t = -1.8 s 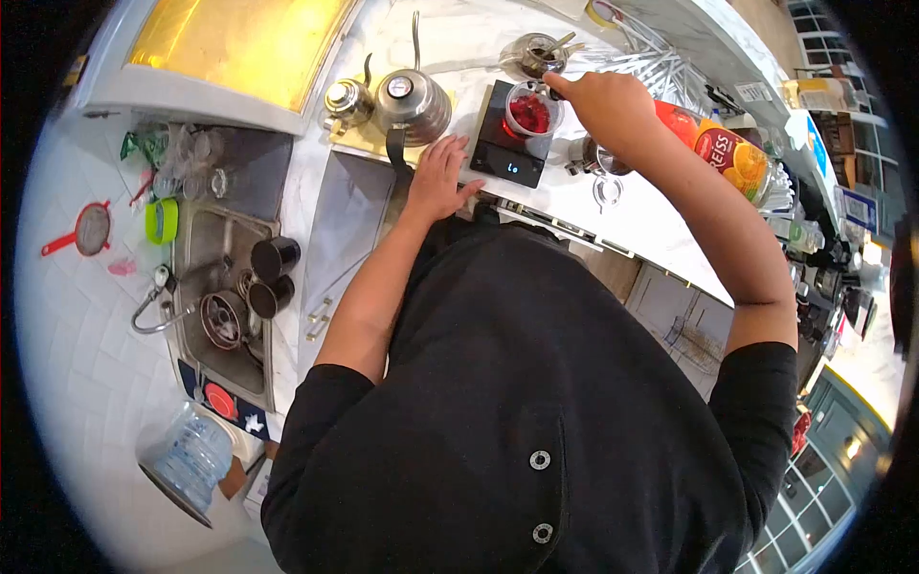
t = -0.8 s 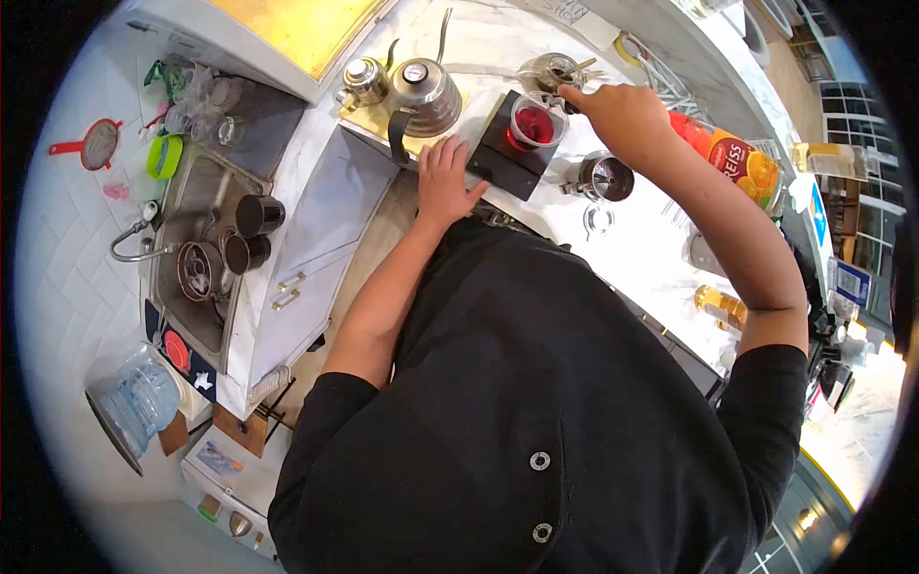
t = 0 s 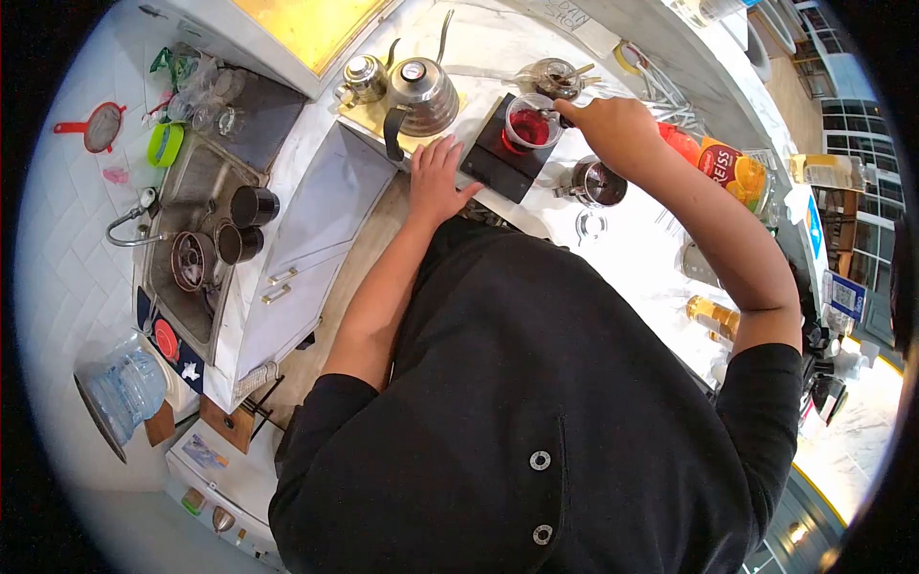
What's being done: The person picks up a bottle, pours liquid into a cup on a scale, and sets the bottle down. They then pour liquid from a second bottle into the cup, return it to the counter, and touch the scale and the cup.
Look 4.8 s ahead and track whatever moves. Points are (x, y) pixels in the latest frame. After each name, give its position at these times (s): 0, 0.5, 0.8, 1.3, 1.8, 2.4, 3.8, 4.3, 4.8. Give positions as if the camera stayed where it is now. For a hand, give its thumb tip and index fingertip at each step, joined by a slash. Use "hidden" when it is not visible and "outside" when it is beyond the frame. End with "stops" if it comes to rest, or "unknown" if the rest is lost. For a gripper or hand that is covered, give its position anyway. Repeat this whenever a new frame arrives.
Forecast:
glass syrup bottle with pump and orange label: (678, 149) (685, 133) (691, 150) (690, 153) (692, 171) (680, 156) (690, 156) (681, 156) (680, 167)
right hand: (599, 130)/(568, 105) (598, 100)/(566, 80) (612, 115)/(582, 94) (605, 124)/(570, 91) (610, 143)/(581, 114) (599, 127)/(576, 104) (608, 114)/(578, 86) (599, 129)/(569, 100) (597, 142)/(571, 112)

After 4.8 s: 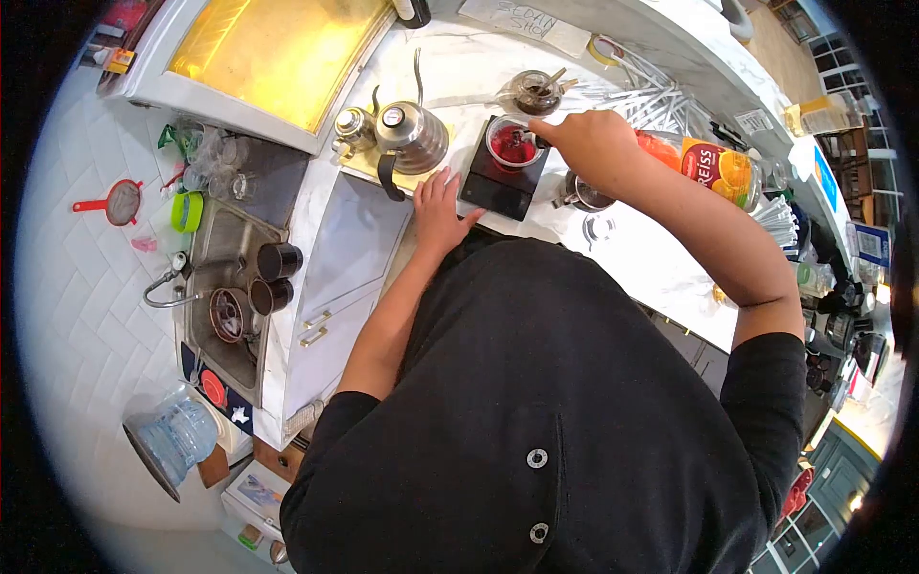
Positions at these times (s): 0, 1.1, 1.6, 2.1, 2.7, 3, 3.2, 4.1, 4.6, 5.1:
glass syrup bottle with pump and orange label: (662, 154) (658, 150) (678, 165) (674, 180) (668, 186) (662, 184) (659, 179) stops
right hand: (575, 148)/(543, 125) (576, 143)/(542, 117) (594, 141)/(558, 108) (593, 149)/(557, 109) (587, 151)/(559, 116) (577, 146)/(547, 116) (571, 145)/(542, 114) (575, 149)/(545, 116) (566, 140)/(540, 110) (576, 141)/(539, 106)

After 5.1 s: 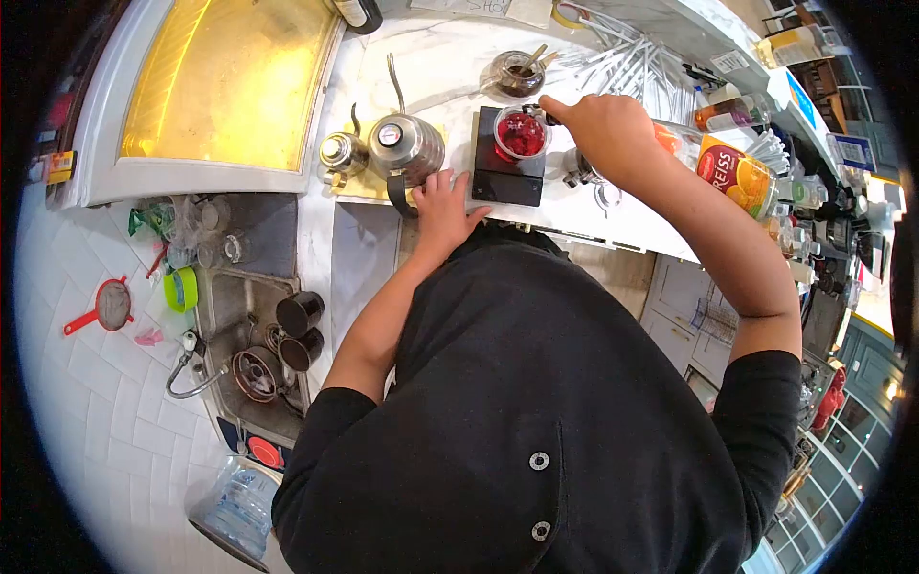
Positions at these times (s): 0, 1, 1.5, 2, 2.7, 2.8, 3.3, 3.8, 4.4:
right hand: (590, 125)/(544, 95) (596, 124)/(549, 91) (582, 136)/(554, 115) (594, 133)/(563, 106) (583, 131)/(552, 106) (583, 132)/(554, 107) (598, 125)/(556, 94) (589, 118)/(549, 92) (582, 126)/(551, 102)

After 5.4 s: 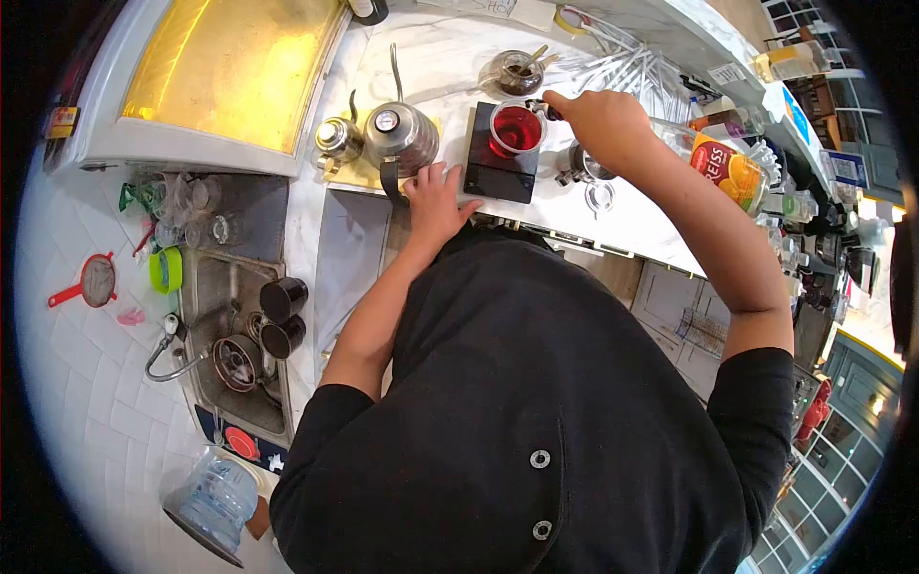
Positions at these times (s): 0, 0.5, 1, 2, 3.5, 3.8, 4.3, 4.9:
right hand: (587, 119)/(551, 93) (573, 117)/(544, 96) (567, 127)/(539, 105) (577, 120)/(542, 93) (582, 117)/(556, 97) (578, 125)/(537, 100) (574, 113)/(545, 96) (585, 112)/(550, 92)

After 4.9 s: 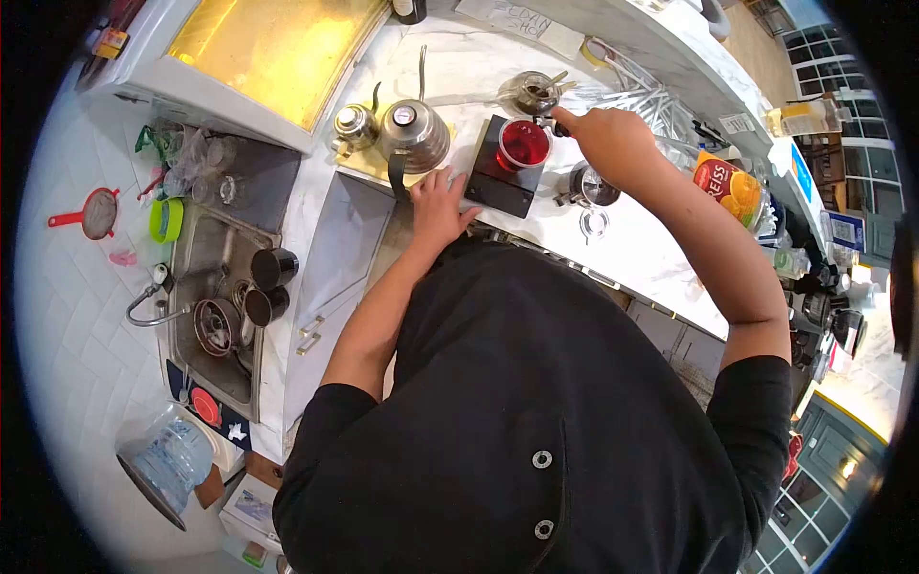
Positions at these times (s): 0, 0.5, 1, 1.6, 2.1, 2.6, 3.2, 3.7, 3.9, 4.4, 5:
glass syrup bottle with pump and orange label: (675, 161) (670, 159) (670, 160) (670, 157) (667, 150) (665, 151) (664, 151) (667, 152) (668, 156) (674, 173) (628, 216)
right hand: (589, 136)/(560, 113) (586, 139)/(557, 117) (591, 144)/(561, 120) (592, 146)/(561, 122) (597, 141)/(564, 114) (594, 146)/(559, 118) (591, 140)/(555, 113) (589, 138)/(560, 116) (592, 139)/(555, 113) (590, 141)/(567, 111) (582, 182)/(583, 127)

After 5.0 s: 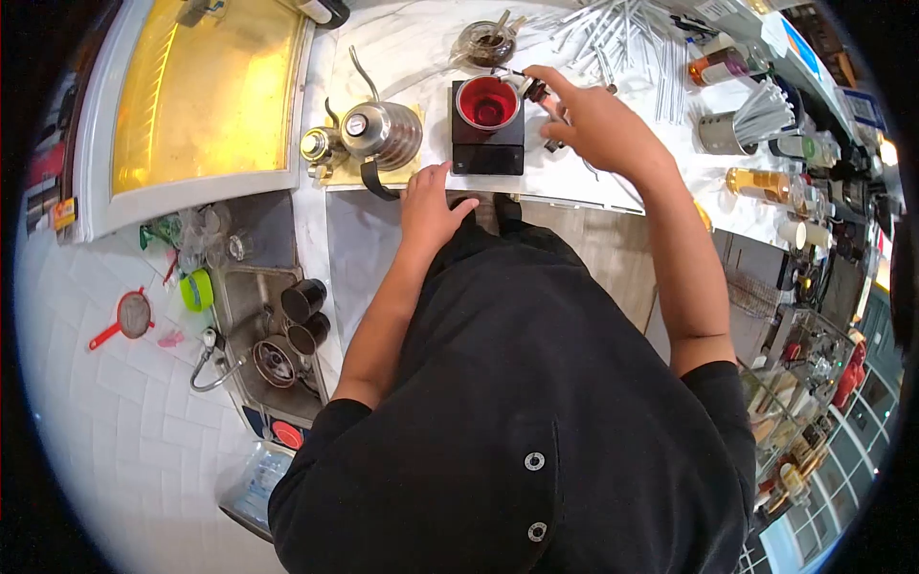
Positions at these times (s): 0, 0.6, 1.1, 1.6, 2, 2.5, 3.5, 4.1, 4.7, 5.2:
glass syrup bottle with pump and orange label: (617, 152) (539, 213) (521, 202) (506, 192) (519, 200) (652, 135) outside outside outside outside
left hand: (473, 199)/(447, 160) (447, 140)/(435, 105) (463, 113)/(461, 86) (451, 99)/(448, 77) (443, 132)/(427, 87) (469, 160)/(460, 129) (405, 125)/(389, 101) (453, 100)/(441, 73) (487, 76)/(472, 53) (498, 106)/(486, 78)
right hand: (554, 130)/(533, 70) (497, 187)/(501, 124) (483, 173)/(495, 98) (472, 161)/(488, 85) (484, 155)/(517, 85) (693, 78)/(688, 24) outside outside outside outside

